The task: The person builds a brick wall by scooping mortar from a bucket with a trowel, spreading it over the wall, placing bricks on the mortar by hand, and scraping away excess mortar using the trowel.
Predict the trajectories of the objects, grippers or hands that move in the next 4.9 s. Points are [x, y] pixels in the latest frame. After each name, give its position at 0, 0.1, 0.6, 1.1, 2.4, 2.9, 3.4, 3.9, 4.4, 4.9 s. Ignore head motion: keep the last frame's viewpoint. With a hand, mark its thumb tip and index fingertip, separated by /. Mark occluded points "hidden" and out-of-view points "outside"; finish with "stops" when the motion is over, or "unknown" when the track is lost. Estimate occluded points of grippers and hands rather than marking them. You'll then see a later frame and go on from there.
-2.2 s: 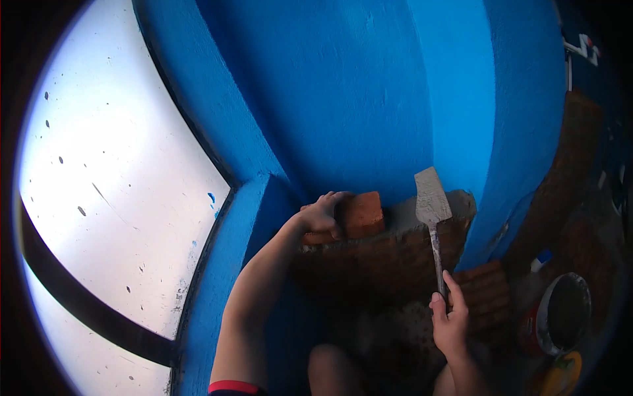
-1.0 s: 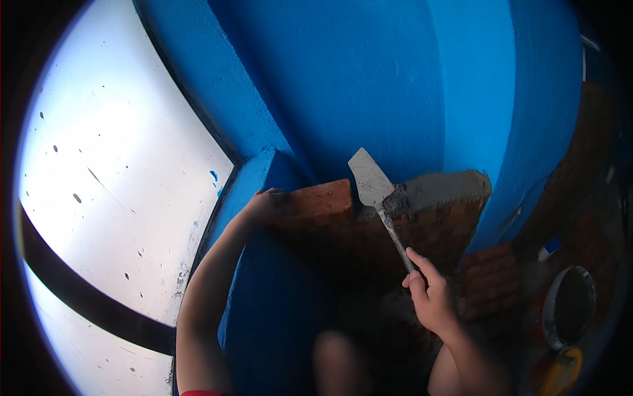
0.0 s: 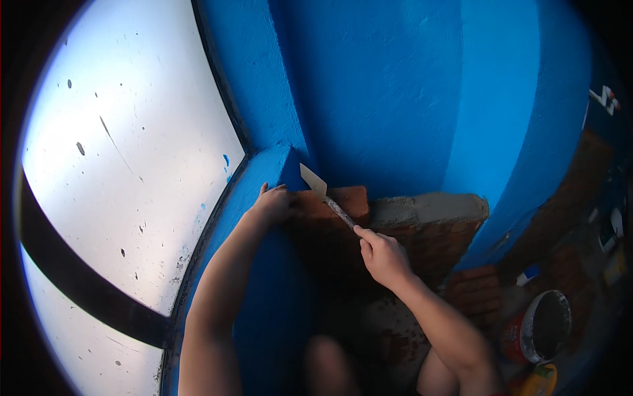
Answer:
long metal brick trowel: [328, 201] [332, 198] [380, 276] [337, 241] [556, 269] [585, 302] [583, 293] [574, 291] [553, 290] [539, 277]
red brick: [326, 206] [322, 205] [307, 221] stops
pale speckled brick: hidden hidden hidden hidden hidden hidden [466, 366] [414, 330] [381, 319] [429, 210]
left hand: [300, 214]/[296, 201] [296, 213]/[292, 200] [353, 327]/[355, 323] [386, 326]/[389, 321] [384, 341]/[379, 334] [461, 367]/[468, 346] [454, 369]/[453, 356] [382, 339]/[424, 318] [377, 312]/[389, 305] [434, 244]/[435, 191]
right hand: [361, 242]/[358, 226] [365, 242]/[365, 226] [414, 288]/[428, 279] [371, 244]/[384, 233] [530, 309]/[513, 326] [573, 319]/[555, 333] [566, 315]/[552, 329] [558, 309]/[542, 330] [534, 307]/[520, 326] [515, 299]/[505, 318]

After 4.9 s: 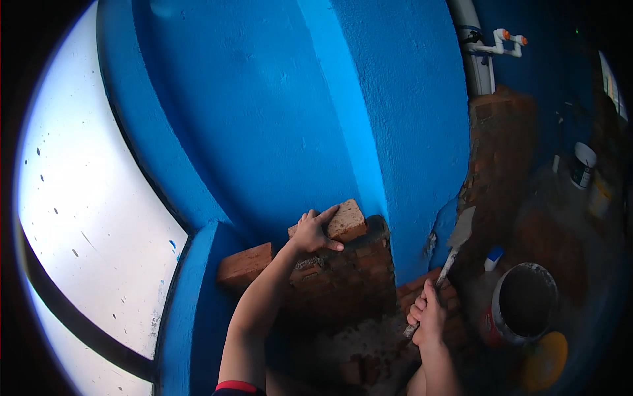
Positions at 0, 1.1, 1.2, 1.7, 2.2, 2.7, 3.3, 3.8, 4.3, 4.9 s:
long metal brick trowel: [452, 255] [389, 268] [359, 260] [327, 230] [338, 236] [391, 271] [364, 256] [357, 251] [320, 261] [403, 229]
pale speckled brick: [333, 225] [311, 242] [313, 243] [312, 244] [312, 244] [305, 245] stops
left hand: [343, 253]/[335, 207] [292, 268]/[287, 232] [290, 269]/[288, 233] [293, 269]/[292, 232] [297, 266]/[288, 229] [370, 378]/[374, 369] [367, 357]/[373, 350] [370, 354]/[373, 347] [367, 350]/[371, 344] [364, 361]/[363, 351]
right hand: [430, 281]/[426, 301] [364, 321]/[361, 312] [354, 320]/[360, 302] [351, 264]/[349, 243] [363, 273]/[371, 265] [414, 261]/[429, 248] [381, 243]/[393, 226] [372, 241]/[385, 226] [338, 257]/[353, 246] [422, 249]/[420, 274]

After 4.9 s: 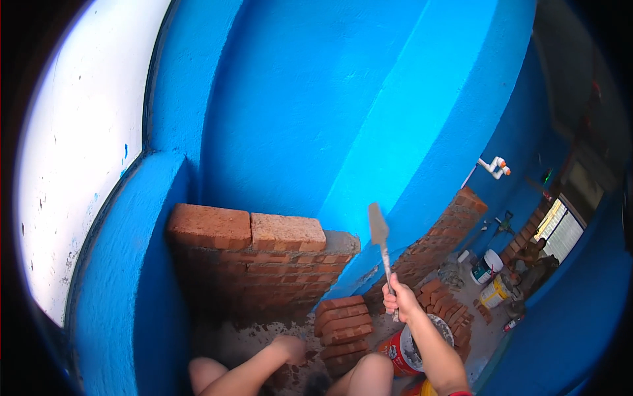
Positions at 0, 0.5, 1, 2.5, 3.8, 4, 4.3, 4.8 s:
long metal brick trowel: [385, 253] [388, 303] [407, 303] [401, 325] [400, 309] [412, 296] [386, 269] [361, 226]
half brick: hidden [262, 372] [263, 373] [325, 318] [336, 231] stops
left hand: [304, 362]/[298, 353] [244, 354]/[244, 347] [264, 378]/[262, 373] [298, 308]/[321, 298] [338, 248]/[328, 213] [336, 242]/[318, 214] [333, 244]/[318, 215] [338, 246]/[323, 217]
right hand: [396, 273]/[387, 292] [383, 323]/[371, 340] [395, 319]/[384, 333] [388, 326]/[387, 338] [387, 319]/[385, 327] [394, 325]/[391, 316] [389, 311]/[393, 295] [372, 266]/[369, 256]

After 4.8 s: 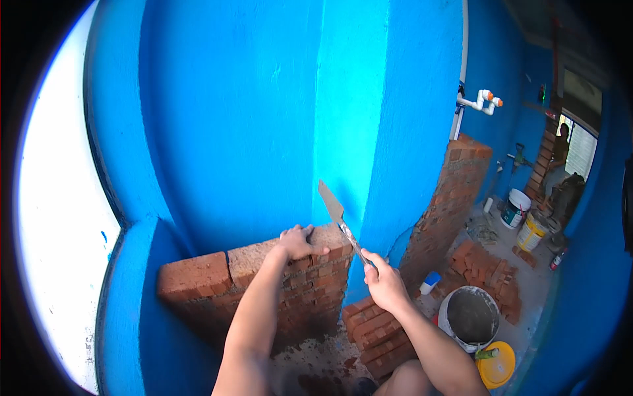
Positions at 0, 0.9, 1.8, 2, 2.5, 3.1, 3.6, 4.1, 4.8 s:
long metal brick trowel: [343, 227] [379, 288] [382, 254] [378, 254] [328, 273] [367, 245] [271, 357] hidden hidden
flat trowel with green handle: [484, 354] [484, 354] [484, 354] [484, 354] [484, 354] [484, 354] [484, 354] [473, 308] [458, 326]
left hand: [330, 254]/[309, 226] [330, 254]/[318, 240] [360, 375]/[357, 368] [360, 375]/[356, 368] [357, 370]/[355, 364] [358, 359]/[350, 338] [286, 340]/[300, 357] [275, 338]/[285, 349] [294, 388]/[294, 395]
right hand: [367, 268]/[364, 257] [388, 323]/[395, 328] [396, 246]/[411, 225] [394, 246]/[408, 226] [347, 267]/[365, 248] [384, 264]/[392, 291] [443, 342]/[449, 336] [477, 323]/[477, 322] [465, 337]/[466, 337]

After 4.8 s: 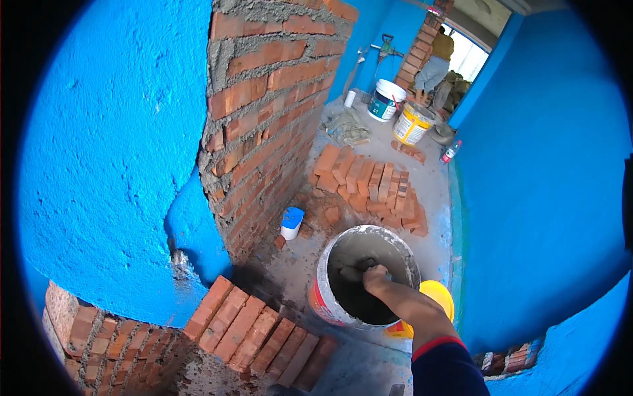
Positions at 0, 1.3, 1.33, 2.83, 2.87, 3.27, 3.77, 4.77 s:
flat trowel with green handle: [356, 271] [382, 276] [386, 277] hidden hidden hidden hidden hidden
right hand: [371, 279]/[372, 278] [385, 286]/[386, 290] [388, 288]/[390, 291] [74, 309]/[65, 291] [72, 308]/[63, 288] [65, 298]/[61, 277] unknown

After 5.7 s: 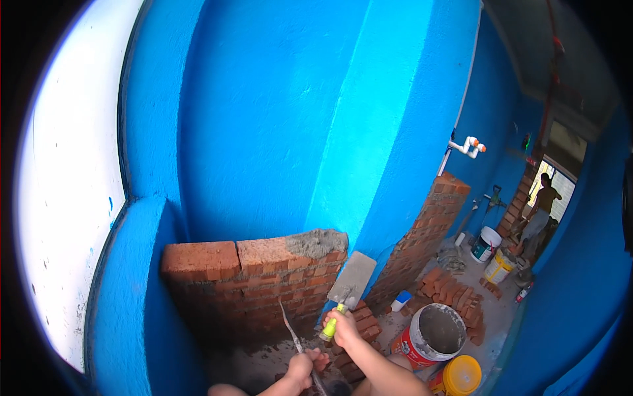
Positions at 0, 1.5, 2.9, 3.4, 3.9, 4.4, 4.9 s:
long metal brick trowel: [299, 346] [301, 352] hidden hidden [285, 375] [304, 364] [307, 352]
flat trowel with green handle: [349, 285] [326, 240] [424, 352] [430, 335] [448, 328] [370, 289] [273, 232]
left hand: [316, 350]/[319, 355] [319, 354]/[324, 359] [271, 391]/[272, 395] [280, 391]/[279, 395] [297, 387]/[297, 390] [316, 377]/[321, 380] [319, 361]/[326, 368]
right hand: [329, 313]/[332, 311] [331, 283]/[342, 274] [425, 354]/[430, 357] [442, 333]/[444, 342] [462, 331]/[462, 342] [398, 288]/[396, 303] [292, 259]/[302, 249]

